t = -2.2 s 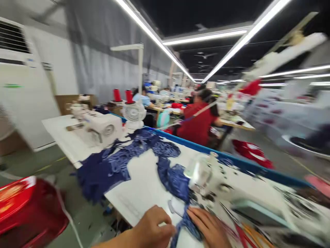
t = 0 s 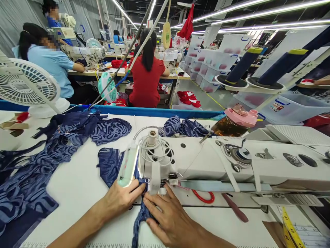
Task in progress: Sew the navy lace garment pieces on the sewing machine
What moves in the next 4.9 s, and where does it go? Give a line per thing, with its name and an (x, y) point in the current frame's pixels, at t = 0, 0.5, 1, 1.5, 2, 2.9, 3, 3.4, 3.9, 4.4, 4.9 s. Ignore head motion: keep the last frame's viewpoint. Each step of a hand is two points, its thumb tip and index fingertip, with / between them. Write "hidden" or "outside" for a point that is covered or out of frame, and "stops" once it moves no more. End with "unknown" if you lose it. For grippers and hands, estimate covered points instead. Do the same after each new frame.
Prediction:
navy lace garment piece: (140, 183) (141, 183) (140, 190) (140, 187) (139, 190) (135, 180) (135, 177) (132, 180) (131, 191) (127, 183) (122, 190)
right hand: (147, 218)/(143, 202) (148, 218)/(143, 206) (150, 213)/(143, 196) (148, 214)/(143, 200) (150, 208)/(143, 190) (155, 210)/(143, 198) (155, 207)/(143, 193) (159, 198)/(147, 188) (157, 199)/(146, 189) (158, 202)/(147, 193) (157, 207)/(145, 195)

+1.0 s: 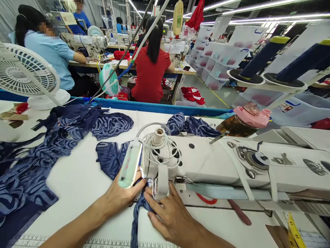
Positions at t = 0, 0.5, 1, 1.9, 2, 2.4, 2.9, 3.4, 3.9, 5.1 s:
navy lace garment piece: (140, 189) (141, 185) (140, 188) (136, 178) (136, 174) (133, 178) (132, 189) (127, 181) (123, 188) (116, 196)
left hand: (134, 184)/(144, 181) (140, 188)/(145, 188) unknown
right hand: (150, 212)/(144, 195) (149, 213)/(144, 199) (150, 207)/(144, 189) (155, 210)/(143, 197) (156, 206)/(144, 192) (160, 197)/(148, 186) (158, 198)/(147, 187) (159, 201)/(148, 191) (158, 206)/(146, 194) (152, 181)/(151, 186)

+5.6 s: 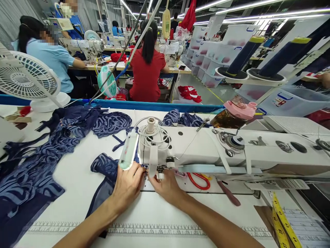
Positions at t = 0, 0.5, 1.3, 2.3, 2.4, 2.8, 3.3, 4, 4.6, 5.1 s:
navy lace garment piece: (109, 174) (109, 172) (110, 171) (110, 166) (109, 167) (109, 167) (108, 167) (107, 165) (108, 165) (112, 167)
right hand: (154, 172)/(152, 176) (149, 184)/(146, 175) (152, 183)/(147, 176) (152, 181)/(144, 173) (153, 181)/(145, 175) (155, 178)/(147, 173) (154, 179)/(146, 176) (156, 180)/(146, 175) (157, 177)/(147, 173) (157, 176)/(148, 170)

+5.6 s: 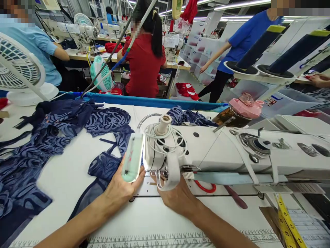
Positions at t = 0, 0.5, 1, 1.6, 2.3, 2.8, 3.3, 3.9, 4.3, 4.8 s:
navy lace garment piece: (107, 169) (107, 167) (107, 169) (105, 183) (112, 204) (115, 201) (116, 199) (117, 200) (120, 200) (123, 204)
left hand: (137, 177)/(147, 176) (140, 170)/(147, 166) (139, 169)/(141, 172) (122, 191)/(118, 198) (134, 219)/(129, 222) (137, 220)/(133, 221) (135, 214)/(135, 217) (136, 217)/(139, 214) (139, 216)/(141, 217) (139, 218)/(141, 220)
right hand: (162, 181)/(151, 175) (171, 176)/(162, 173) (168, 177)/(164, 184) (155, 194)/(147, 194) (139, 213)/(139, 213) (141, 213)/(139, 213) (141, 213)/(143, 216) (147, 217)/(142, 223) (146, 215)/(145, 222) (146, 210)/(144, 212)

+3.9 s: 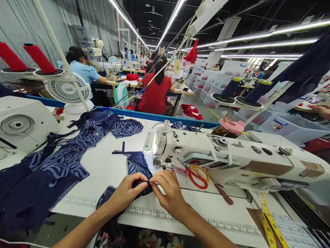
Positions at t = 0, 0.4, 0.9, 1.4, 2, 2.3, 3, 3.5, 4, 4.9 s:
navy lace garment piece: (137, 171) (138, 172) (139, 176) (141, 180) (140, 188) (143, 193) (145, 193) stops
left hand: (148, 182)/(149, 184) (149, 183)/(150, 186) (150, 185)/(150, 189) (148, 184)/(148, 186) (141, 181)/(140, 178) (143, 184)/(141, 174) (136, 193)/(135, 192) (135, 190)/(143, 182) (134, 193)/(144, 188) (139, 186)/(135, 172)
right hand: (155, 182)/(152, 185) (154, 182)/(153, 187) (153, 182)/(152, 185) (156, 176)/(153, 183) (146, 191)/(148, 198) (156, 189)/(153, 178) (156, 184)/(149, 181) (157, 182)/(153, 174) (158, 186)/(148, 188) (156, 191)/(149, 186)

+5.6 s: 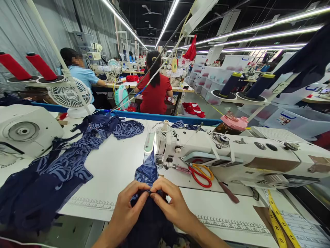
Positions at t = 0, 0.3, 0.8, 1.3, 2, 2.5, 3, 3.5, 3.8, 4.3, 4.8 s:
navy lace garment piece: (148, 193) (148, 195) (147, 197) (148, 197) (147, 196) (146, 197) (108, 147) (130, 157) (131, 153) (134, 152) (133, 151)
left hand: (146, 191)/(150, 190) (144, 187)/(147, 191) (147, 191)/(152, 189) (148, 192)/(154, 186) (145, 186)/(147, 190) (142, 192)/(143, 197) (122, 170)/(129, 169) (143, 180)/(146, 184) (146, 174)/(153, 175) (152, 168)/(157, 170) (147, 168)/(154, 170)
right hand: (153, 192)/(153, 194) (156, 193)/(157, 192) (158, 194)/(153, 195) (159, 194)/(152, 199) (163, 194)/(154, 196) (154, 195)/(153, 197) (129, 159)/(127, 161) (159, 173)/(151, 173) (169, 172)/(162, 170) (170, 171)/(166, 173) (168, 171)/(163, 173)

